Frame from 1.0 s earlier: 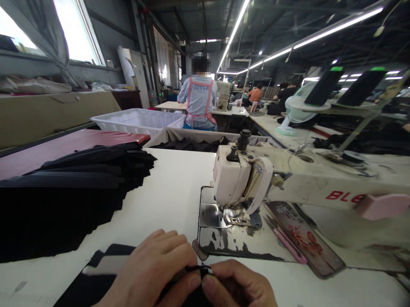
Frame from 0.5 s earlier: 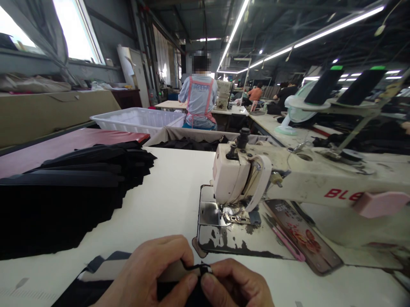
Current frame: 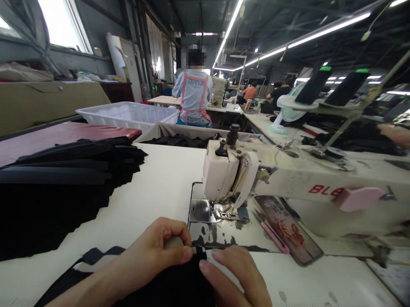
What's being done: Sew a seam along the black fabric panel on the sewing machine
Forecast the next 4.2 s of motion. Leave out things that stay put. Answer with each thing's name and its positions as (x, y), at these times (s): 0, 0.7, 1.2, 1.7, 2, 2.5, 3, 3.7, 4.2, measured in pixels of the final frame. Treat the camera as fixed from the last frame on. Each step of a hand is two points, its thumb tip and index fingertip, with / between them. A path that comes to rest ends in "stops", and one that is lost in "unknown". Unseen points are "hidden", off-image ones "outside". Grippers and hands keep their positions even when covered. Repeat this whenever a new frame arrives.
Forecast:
black fabric panel with beige trim: (144, 288) (168, 246) (170, 241) (156, 233) stops
left hand: (198, 251)/(186, 256) (204, 212)/(207, 212) (205, 210)/(209, 211) (206, 260)/(212, 234) (199, 236)/(202, 240) (194, 256)/(208, 236) (200, 254)/(211, 246) (217, 251)/(221, 254) (209, 240)/(216, 241)

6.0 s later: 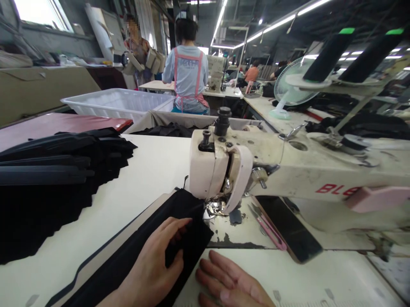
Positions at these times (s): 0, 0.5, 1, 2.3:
black fabric panel with beige trim: (138, 256) (144, 252) (153, 250) (157, 254)
left hand: (179, 248)/(193, 223) (178, 253)/(205, 233) (185, 269)/(218, 227) (198, 223)/(209, 221)
right hand: (226, 287)/(217, 251) (199, 244)/(195, 236) (202, 232)/(201, 234) (201, 231)/(201, 234)

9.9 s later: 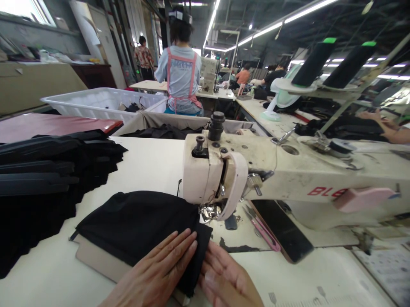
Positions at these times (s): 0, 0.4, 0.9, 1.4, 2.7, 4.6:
black fabric panel with beige trim: (144, 232) (143, 233) (144, 235) (138, 237) (138, 229) (141, 216)
left hand: outside/(201, 248) (188, 271)/(200, 234) (201, 228)/(201, 229) (193, 219)/(192, 229) (190, 235)/(190, 253) unknown
right hand: (213, 276)/(206, 242) (198, 237)/(193, 236) (201, 244)/(196, 236) (210, 257)/(196, 233) (217, 262)/(205, 247) (215, 254)/(198, 227)

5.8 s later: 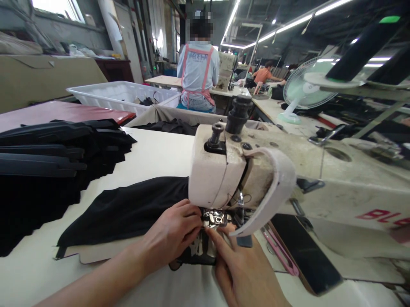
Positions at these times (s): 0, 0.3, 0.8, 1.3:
black fabric panel with beige trim: (135, 217) (136, 215) (137, 210) (142, 202)
left hand: (203, 224)/(204, 235) (202, 222)/(199, 237) (202, 212)/(204, 223) (199, 209)/(201, 219)
right hand: (224, 258)/(206, 231) (225, 258)/(207, 231) (221, 252)/(207, 223) (223, 254)/(208, 229)

